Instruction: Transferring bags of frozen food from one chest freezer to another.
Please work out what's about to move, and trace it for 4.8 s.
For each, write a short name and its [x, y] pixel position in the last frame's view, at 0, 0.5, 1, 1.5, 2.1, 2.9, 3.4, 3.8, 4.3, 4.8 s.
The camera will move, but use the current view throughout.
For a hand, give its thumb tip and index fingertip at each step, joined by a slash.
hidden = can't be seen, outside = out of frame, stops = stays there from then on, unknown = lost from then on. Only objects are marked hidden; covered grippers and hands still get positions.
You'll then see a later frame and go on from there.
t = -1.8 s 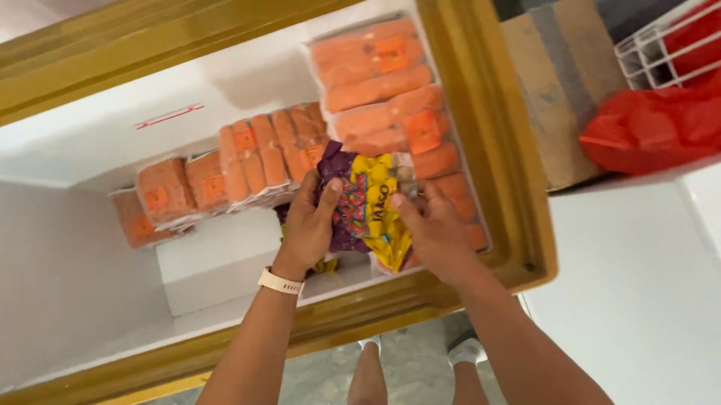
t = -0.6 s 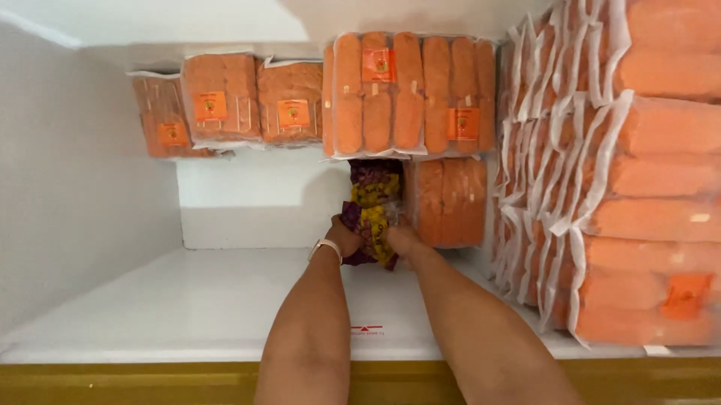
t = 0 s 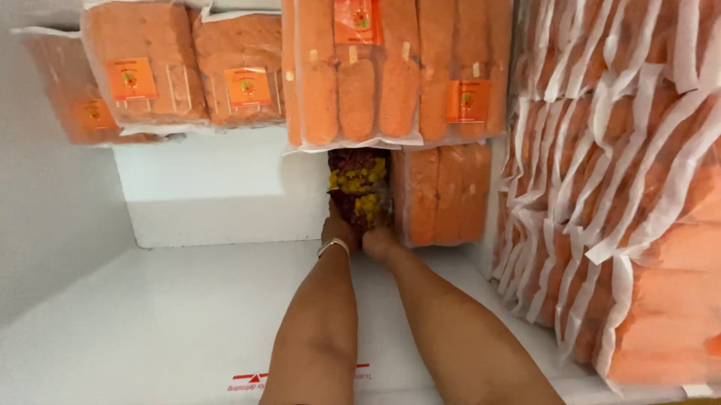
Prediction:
purple and yellow meatball bag: [360, 211] [364, 210] [369, 243] stops
left hand: [356, 226]/[329, 199] [370, 213]/[330, 191] [381, 217]/[374, 217] outside outside [714, 352]/[692, 332] outside outside outside outside
right hand: [368, 236]/[378, 208] [364, 231]/[371, 211] [393, 184]/[389, 190] outside outside outside outside outside outside outside

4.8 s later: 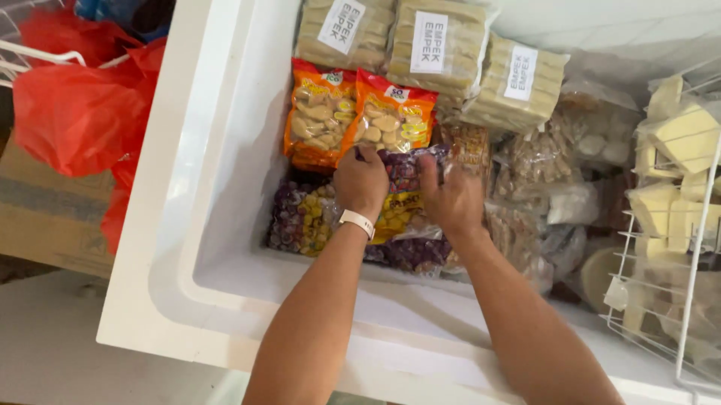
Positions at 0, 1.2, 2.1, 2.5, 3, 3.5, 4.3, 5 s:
purple and yellow meatball bag: [400, 196] [393, 169] outside outside outside outside outside outside
left hand: [364, 141]/[369, 149] [356, 116]/[358, 156] outside outside outside outside/[202, 404] outside outside
right hand: [436, 157]/[447, 176] [430, 130]/[389, 125] outside outside outside outside outside outside

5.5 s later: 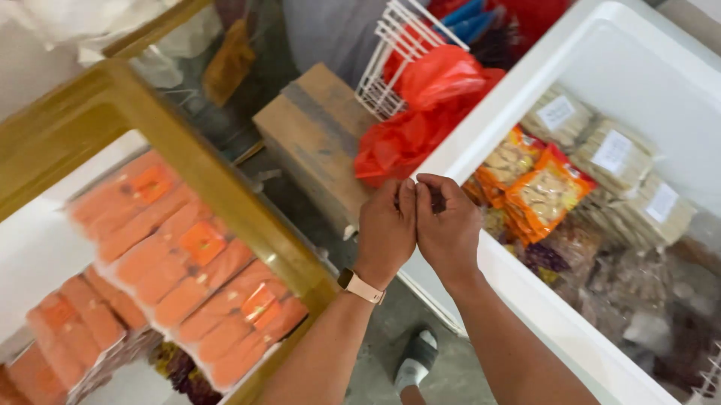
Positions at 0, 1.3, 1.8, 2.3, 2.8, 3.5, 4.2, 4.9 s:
purple and yellow meatball bag: hidden [476, 224] [567, 189] [553, 228] [549, 236] [530, 226] [542, 230] [558, 212]
left hand: [409, 181]/[411, 193] [506, 187]/[487, 176] [567, 165]/[545, 171] [545, 180]/[532, 192] [553, 173]/[533, 196] [545, 180]/[530, 185] [544, 167]/[537, 186] [575, 174]/[542, 176]
right hand: [420, 185]/[420, 180] [465, 234]/[472, 240] [590, 222]/[580, 198] [587, 205]/[600, 203] [596, 210]/[596, 204] [558, 219]/[570, 211] [565, 218]/[541, 219] [605, 201]/[619, 187]

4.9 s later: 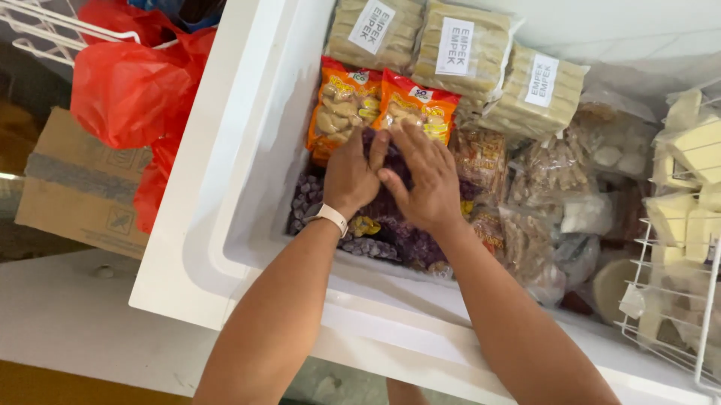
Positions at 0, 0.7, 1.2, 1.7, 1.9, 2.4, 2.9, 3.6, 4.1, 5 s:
purple and yellow meatball bag: [385, 180] [407, 193] [70, 387] outside outside outside outside outside outside outside
left hand: [379, 126]/[362, 133] [431, 198]/[416, 159] [131, 301]/[189, 285] outside outside outside outside outside outside outside
right hand: [425, 148]/[441, 116] [451, 144]/[431, 144] [170, 300]/[161, 236] outside outside outside outside outside outside outside

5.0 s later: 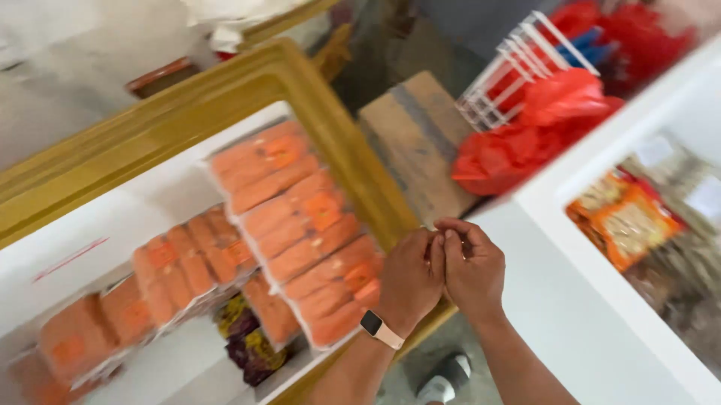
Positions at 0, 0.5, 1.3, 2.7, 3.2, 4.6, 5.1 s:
purple and yellow meatball bag: hidden hidden [584, 244] [706, 215] [692, 216] outside [396, 230]
left hand: [443, 241]/[439, 249] [639, 252]/[616, 250] [619, 224]/[601, 199] [709, 183]/[719, 156] [661, 206]/[617, 200] [683, 180]/[638, 200] [353, 225]/[361, 234]
right hand: [451, 234]/[442, 226] [646, 248]/[641, 248] [534, 251]/[544, 245] [675, 236]/[689, 233] [665, 234]/[695, 226] outside/[689, 208] [430, 245]/[417, 267]

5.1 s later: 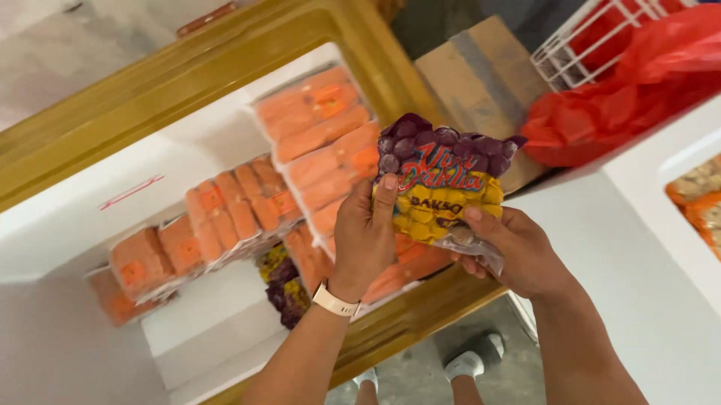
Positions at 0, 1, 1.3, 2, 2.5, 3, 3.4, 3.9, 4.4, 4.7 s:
purple and yellow meatball bag: [442, 189] [258, 281] [262, 262] [258, 256] [249, 266] hidden hidden hidden hidden hidden
purple and yellow meatball bag: hidden hidden hidden hidden hidden hidden [663, 254] [648, 253] [659, 252] outside
left hand: [393, 180]/[399, 192] [259, 288]/[268, 293] [266, 272]/[273, 270] [279, 281]/[264, 274] [403, 194]/[399, 214] outside [661, 250]/[648, 244] [691, 258]/[676, 242] [694, 252]/[693, 240] outside/[695, 205]
right hand: [475, 211]/[456, 233] [288, 279]/[282, 259] [291, 278]/[278, 261] [281, 257]/[280, 240] [415, 189]/[408, 213] outside [627, 261]/[629, 251] [616, 277]/[610, 263] [613, 275]/[609, 271] outside/[718, 247]

